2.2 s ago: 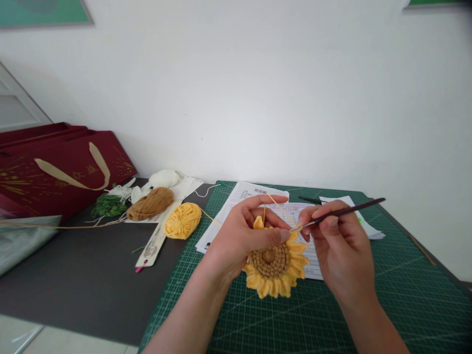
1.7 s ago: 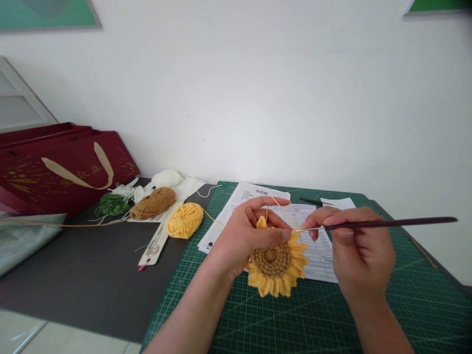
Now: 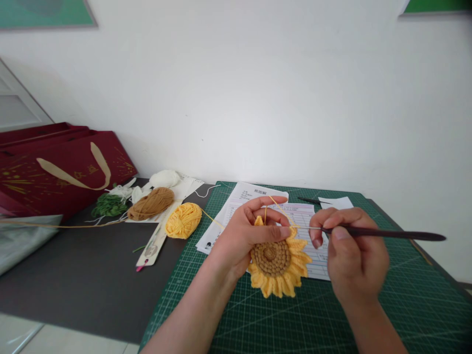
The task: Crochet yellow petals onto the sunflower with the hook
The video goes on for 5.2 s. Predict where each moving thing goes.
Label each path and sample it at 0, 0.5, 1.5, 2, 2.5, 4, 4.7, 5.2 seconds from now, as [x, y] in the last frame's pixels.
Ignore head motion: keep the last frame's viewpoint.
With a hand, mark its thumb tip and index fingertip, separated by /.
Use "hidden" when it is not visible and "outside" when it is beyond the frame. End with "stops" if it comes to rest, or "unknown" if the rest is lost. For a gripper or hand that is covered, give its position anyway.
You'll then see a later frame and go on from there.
dark-handled crochet hook: [365, 232] [373, 239] [344, 223] [339, 215] [361, 222] [317, 213] [342, 213] [320, 215]
left hand: [297, 235]/[286, 201] [298, 233]/[285, 199] [296, 229]/[284, 200] [298, 232]/[285, 200] [298, 231]/[285, 202] [294, 227]/[282, 199] [295, 243]/[296, 209] [296, 238]/[293, 205]
right hand: [331, 227]/[327, 231] [335, 227]/[327, 232] [309, 218]/[312, 217] [317, 214]/[318, 216] [323, 223]/[325, 221] [301, 209]/[303, 219] [327, 216]/[324, 218] [297, 215]/[301, 219]

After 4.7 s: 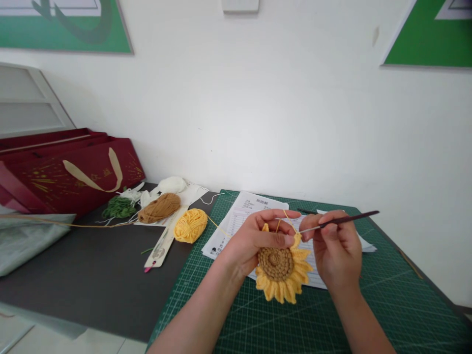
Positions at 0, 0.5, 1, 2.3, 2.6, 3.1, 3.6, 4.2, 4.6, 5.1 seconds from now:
crocheted sunflower: [279, 265] [277, 256] [279, 253] [278, 258] [279, 254] [279, 250] [280, 250] [273, 243] [278, 253] [280, 252]
dark-handled crochet hook: [338, 221] [320, 223] [323, 263] [352, 225] [348, 255] [320, 265] [322, 270] [336, 239] [324, 220] [336, 243]
left hand: [299, 244]/[300, 216] [300, 241]/[297, 213] [300, 236]/[291, 209] [298, 242]/[296, 224] [299, 237]/[291, 219] [298, 226]/[287, 212] [296, 227]/[287, 211] [289, 223]/[279, 206] [295, 232]/[290, 215] [298, 233]/[291, 212]
right hand: [326, 223]/[323, 225] [300, 222]/[303, 226] [297, 232]/[294, 233] [322, 231]/[320, 230] [305, 239]/[305, 239] [294, 234]/[292, 237] [296, 236]/[289, 237] [304, 229]/[302, 230] [308, 218]/[308, 223] [297, 227]/[301, 224]

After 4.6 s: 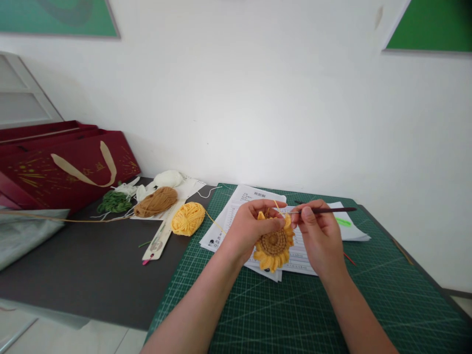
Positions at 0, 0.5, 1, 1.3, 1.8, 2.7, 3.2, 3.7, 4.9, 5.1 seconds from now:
dark-handled crochet hook: [319, 210] [330, 232] [327, 225] [327, 225] [330, 228] [324, 225] [322, 223] [321, 223] [324, 210] [330, 207]
left hand: [290, 222]/[286, 206] [293, 223]/[287, 202] [299, 225]/[292, 205] [298, 225]/[292, 203] [298, 224]/[290, 203] [299, 227]/[292, 206] [300, 227]/[293, 206] [300, 228]/[294, 206] [297, 232]/[295, 209] [296, 232]/[296, 214]
right hand: [304, 208]/[303, 213] [293, 218]/[297, 215] [298, 218]/[305, 220] [299, 218]/[305, 219] [299, 218]/[305, 220] [298, 219]/[306, 221] [300, 218]/[306, 220] [299, 217]/[306, 220] [313, 213]/[309, 214] [318, 213]/[313, 215]

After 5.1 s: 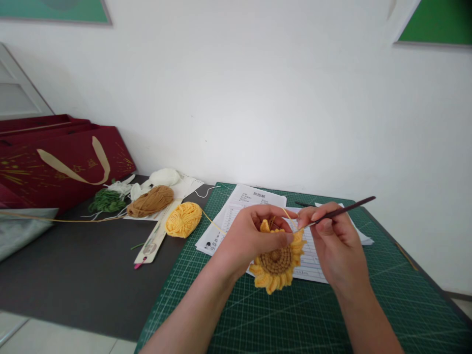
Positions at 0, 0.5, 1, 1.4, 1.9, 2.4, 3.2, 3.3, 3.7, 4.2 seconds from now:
crocheted sunflower: [276, 258] [274, 256] [278, 256] [269, 248] [275, 252] [281, 252] [280, 267] [280, 256] [275, 246] [286, 237]
dark-handled crochet hook: [336, 212] [372, 239] [332, 264] [354, 240] [323, 224] [328, 262] [340, 218] [323, 216] [328, 226] [338, 220]
left hand: [299, 239]/[299, 218] [299, 238]/[296, 220] [296, 226]/[288, 209] [291, 228]/[287, 214] [297, 229]/[289, 221] [302, 229]/[290, 211] [303, 250]/[301, 236] [300, 243]/[299, 233] [290, 230]/[289, 216] [300, 242]/[284, 192]
right hand: [323, 218]/[317, 220] [319, 237]/[313, 239] [296, 235]/[297, 242] [311, 226]/[306, 226] [297, 221]/[297, 221] [296, 229]/[292, 224] [330, 214]/[326, 225] [318, 211]/[316, 223] [297, 218]/[296, 219] [312, 210]/[311, 212]

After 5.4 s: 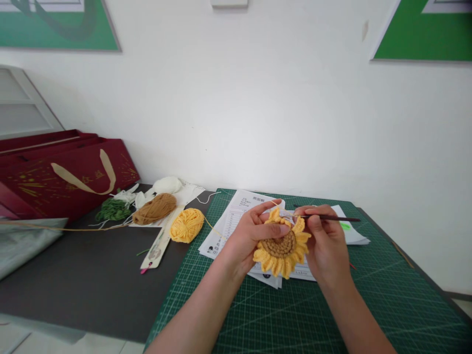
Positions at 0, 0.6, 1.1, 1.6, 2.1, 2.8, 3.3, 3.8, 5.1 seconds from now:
crocheted sunflower: [282, 243] [274, 245] [273, 246] [274, 241] [269, 234] [267, 239] [269, 236] [278, 250] [277, 251]
dark-handled crochet hook: [323, 217] [340, 211] [357, 225] [345, 263] [348, 249] [333, 215] [329, 225] [343, 223] [348, 222]
left hand: [293, 233]/[282, 201] [288, 236]/[285, 202] [288, 237]/[286, 203] [289, 230]/[282, 199] [288, 226]/[272, 192] [286, 230]/[278, 199] [286, 226]/[278, 196] [290, 235]/[292, 207] [296, 242]/[295, 208]
right hand: [309, 216]/[308, 217] [324, 218]/[319, 220] [323, 231]/[317, 233] [302, 236]/[300, 238] [305, 228]/[301, 227] [314, 215]/[308, 223] [300, 217]/[304, 224] [319, 221]/[316, 223] [327, 220]/[325, 224]

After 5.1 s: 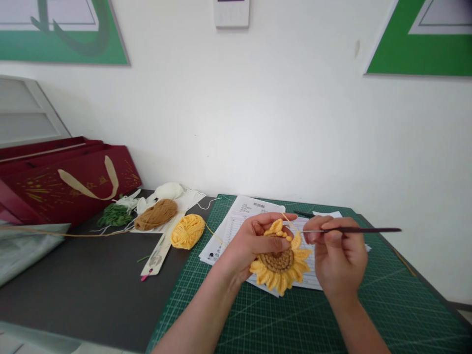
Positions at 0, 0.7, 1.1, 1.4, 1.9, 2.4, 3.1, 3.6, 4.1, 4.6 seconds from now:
crocheted sunflower: [279, 259] [277, 247] [281, 252] [276, 251] [274, 251] [273, 249] [277, 243] [274, 243] [277, 245] [284, 256]
dark-handled crochet hook: [348, 230] [323, 257] [322, 221] [331, 219] [342, 221] [351, 249] [311, 274] [324, 220] [329, 241] [339, 232]
left hand: [298, 249]/[296, 216] [295, 236]/[287, 208] [297, 243]/[292, 214] [293, 240]/[289, 216] [293, 239]/[291, 220] [292, 238]/[287, 219] [291, 229]/[278, 204] [292, 231]/[282, 207] [293, 232]/[283, 204] [296, 241]/[297, 215]
right hand: [327, 228]/[326, 231] [296, 231]/[296, 231] [309, 222]/[306, 225] [316, 222]/[312, 223] [320, 229]/[315, 230] [308, 241]/[303, 243] [293, 236]/[288, 239] [312, 218]/[306, 228] [298, 229]/[298, 228] [318, 230]/[317, 229]

